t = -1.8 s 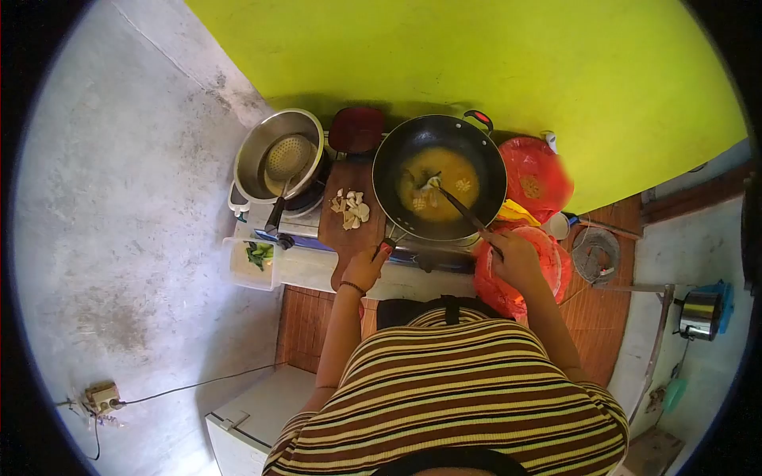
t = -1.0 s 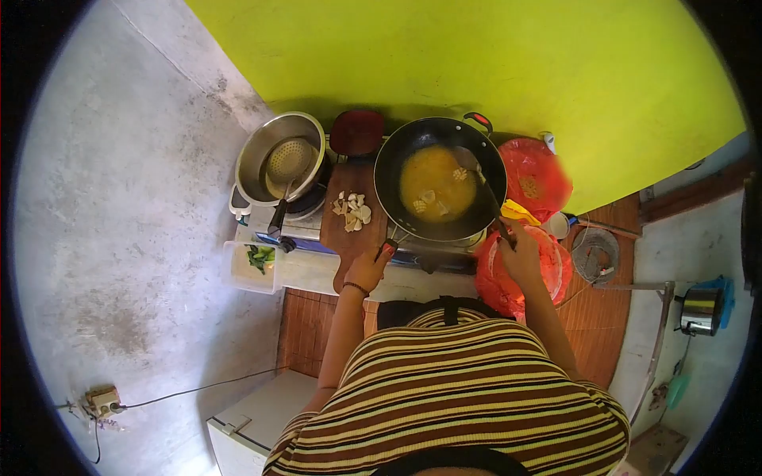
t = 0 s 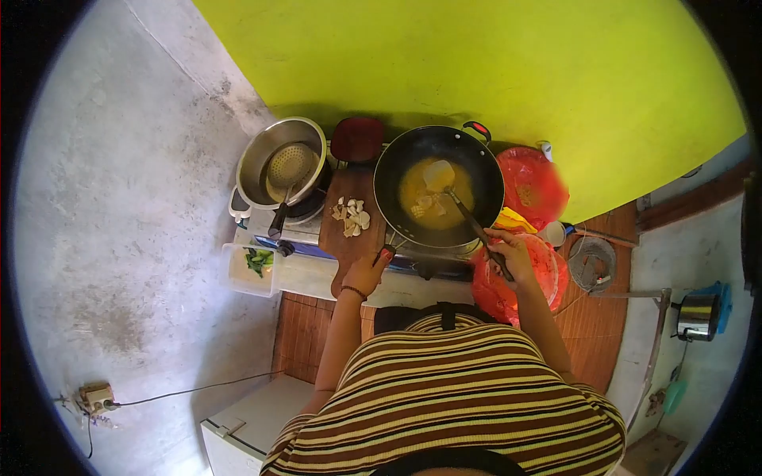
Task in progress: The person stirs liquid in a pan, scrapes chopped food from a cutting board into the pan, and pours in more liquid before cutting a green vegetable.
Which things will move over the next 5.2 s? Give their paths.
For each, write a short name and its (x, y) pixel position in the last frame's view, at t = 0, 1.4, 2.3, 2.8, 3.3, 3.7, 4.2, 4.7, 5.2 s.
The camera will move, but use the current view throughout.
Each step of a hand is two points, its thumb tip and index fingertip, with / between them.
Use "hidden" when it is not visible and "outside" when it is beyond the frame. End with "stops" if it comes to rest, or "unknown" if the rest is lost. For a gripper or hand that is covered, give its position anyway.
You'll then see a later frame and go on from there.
wooden cutting board: (351, 225) (351, 225) (351, 225) (348, 219) (354, 218) (355, 224) (329, 272) (300, 324) (291, 318)
tan ginger slices: (343, 218) (343, 218) (343, 218) (343, 218) (343, 219) (342, 227) (319, 280) (287, 334) (268, 334)
left hand: (388, 254)/(381, 268) (389, 253)/(382, 267) (386, 252)/(369, 252) (346, 258)/(341, 260) (340, 249)/(338, 265) (341, 257)/(343, 278) (325, 313)/(327, 333) (301, 370)/(309, 388) (284, 382)/(285, 404)
right hand: (492, 244)/(486, 230) (482, 253)/(478, 231) (433, 251)/(430, 231) (365, 257)/(353, 250) (354, 260)/(350, 251) (360, 263)/(350, 254) (350, 290)/(337, 280) (336, 350)/(309, 337) (341, 339)/(312, 317)

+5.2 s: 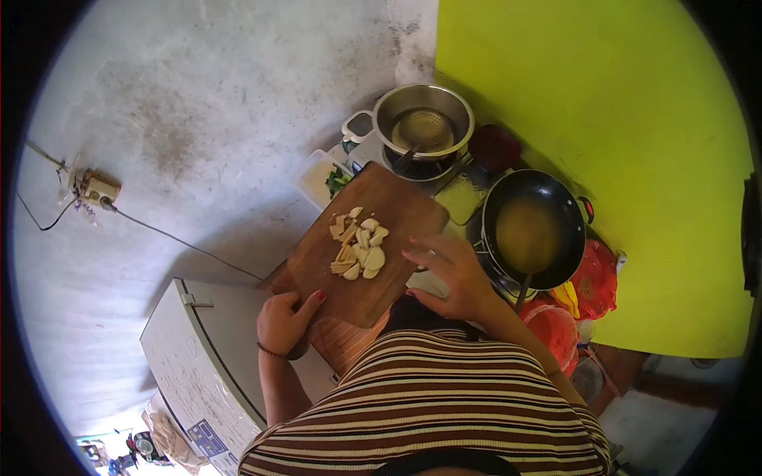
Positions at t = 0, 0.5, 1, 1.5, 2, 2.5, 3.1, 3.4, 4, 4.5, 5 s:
wooden cutting board: (361, 246) (497, 211) (521, 230) (523, 232) (503, 232) (495, 228) (509, 254) (513, 268) (515, 276) (491, 238) (499, 243)
tan ginger slices: (342, 244) (487, 207) (517, 223) (518, 222) (499, 223) (490, 220) (508, 247) (505, 261) (509, 269) (482, 238) (489, 242)
left hand: (321, 296)/(300, 316) (460, 256)/(429, 268) (492, 272)/(469, 272) (494, 274)/(475, 270) (476, 273)/(454, 274) (470, 271)/(447, 273) (475, 287)/(448, 287) (478, 296)/(450, 291) (479, 298)/(452, 290) (462, 276)/(434, 276) (466, 280)/(438, 283)
right hand: (417, 290)/(411, 254) (525, 269)/(539, 243) (521, 258)/(531, 238) (517, 253)/(519, 242) (554, 251)/(556, 243) (556, 261)/(558, 253) (522, 254)/(516, 236) (514, 258)/(508, 245) (528, 248)/(530, 241) (553, 271)/(557, 264) (549, 256)/(549, 246)

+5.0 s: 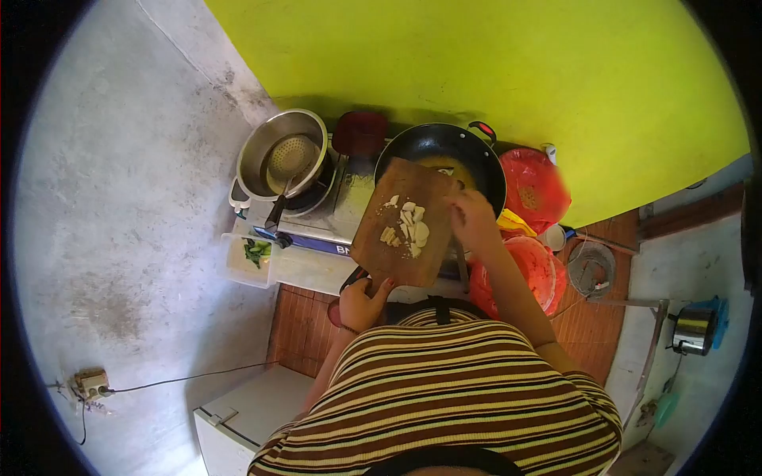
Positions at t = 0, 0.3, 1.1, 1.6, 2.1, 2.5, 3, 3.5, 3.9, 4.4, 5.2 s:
metal spatula with dark handle: (460, 256) (460, 256) (460, 256) (460, 256) (460, 256) (460, 256) (460, 256) (460, 256) (417, 179) (431, 189) (429, 208)
wooden cutting board: (406, 225) (425, 231) (417, 234) (391, 224) (361, 223) (316, 246) (316, 244) (350, 228) (354, 214) stops
tan ginger slices: (389, 236) (405, 237) (446, 204) (470, 202) hidden hidden hidden hidden hidden hidden hidden
left hand: (392, 282)/(370, 298) (407, 286)/(383, 298) (402, 286)/(379, 301) (379, 281)/(362, 293) (353, 283)/(338, 302) (307, 303)/(298, 316) (299, 289)/(285, 301) (331, 269)/(318, 278) (343, 257)/(330, 263) (351, 251)/(341, 247) (379, 263)/(375, 258)
right hand: (456, 211)/(450, 202) (419, 249)/(401, 242) (450, 217)/(442, 203) (477, 210)/(474, 199) (451, 235)/(447, 222) (357, 271)/(348, 259) (345, 272)/(337, 261) (377, 267)/(370, 252) (441, 245)/(447, 227) (457, 247)/(462, 228) (457, 264)/(459, 246)

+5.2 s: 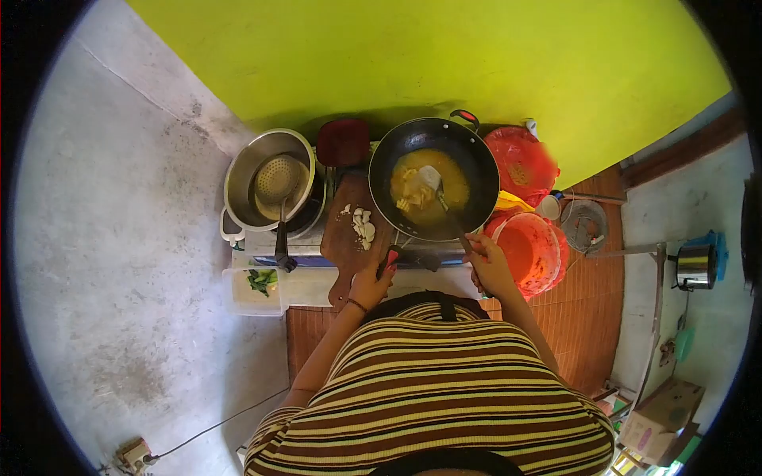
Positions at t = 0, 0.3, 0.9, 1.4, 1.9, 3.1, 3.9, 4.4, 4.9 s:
metal spatula with dark handle: (451, 217) (445, 224) (473, 201) (460, 214) (456, 225) (464, 229) (447, 192) (445, 220) (466, 221)
right hand: (471, 255)/(468, 237) (472, 269)/(466, 246) (489, 245)/(488, 222) (485, 261)/(485, 236) (484, 268)/(481, 244) (497, 274)/(488, 251) (462, 234)/(461, 210) (478, 261)/(466, 239) (497, 265)/(490, 242)

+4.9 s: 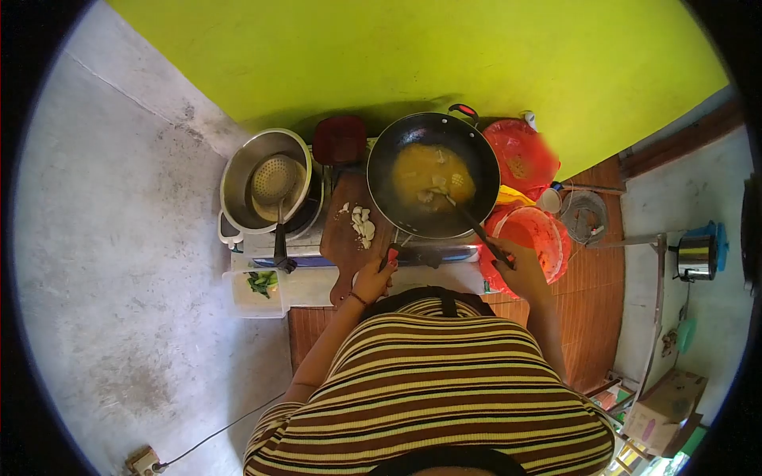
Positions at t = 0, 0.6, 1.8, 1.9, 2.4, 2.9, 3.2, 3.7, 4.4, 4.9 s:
metal spatula with dark handle: (468, 219) (464, 209) (456, 183) (467, 177) (458, 197) (457, 195) (479, 191) (461, 194) (459, 202) (456, 209)
right hand: (500, 261)/(492, 239) (495, 254)/(488, 231) (479, 217)/(473, 205) (484, 216)/(481, 202) (482, 231)/(476, 220) (479, 240)/(474, 221) (490, 231)/(491, 214) (486, 232)/(482, 217) (485, 239)/(481, 224) (483, 254)/(481, 234)

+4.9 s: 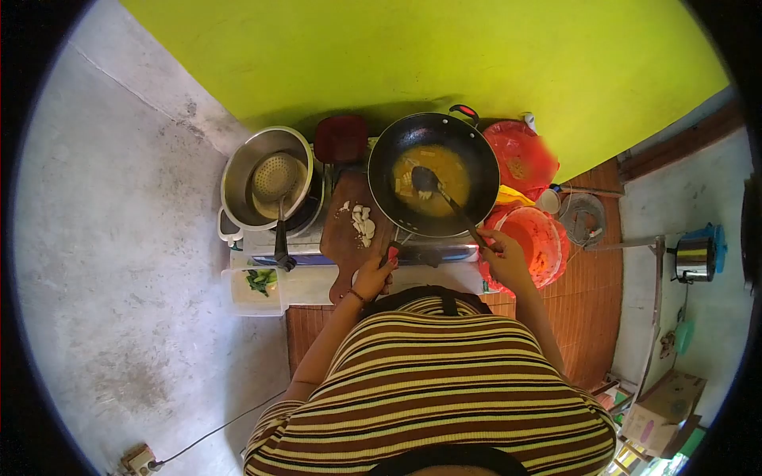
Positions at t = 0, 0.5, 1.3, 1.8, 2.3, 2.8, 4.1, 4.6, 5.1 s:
metal spatula with dark handle: (456, 208) (447, 190) (452, 208) (452, 208) (452, 208) (452, 208) (452, 208) (452, 208) (454, 201)
right hand: (483, 252)/(481, 232) (467, 239)/(462, 218) (433, 269)/(435, 271) (434, 269)/(434, 268) (433, 266)/(435, 269) (436, 268)/(436, 269) (434, 267)/(433, 268) (422, 274)/(429, 272) (475, 244)/(477, 235)

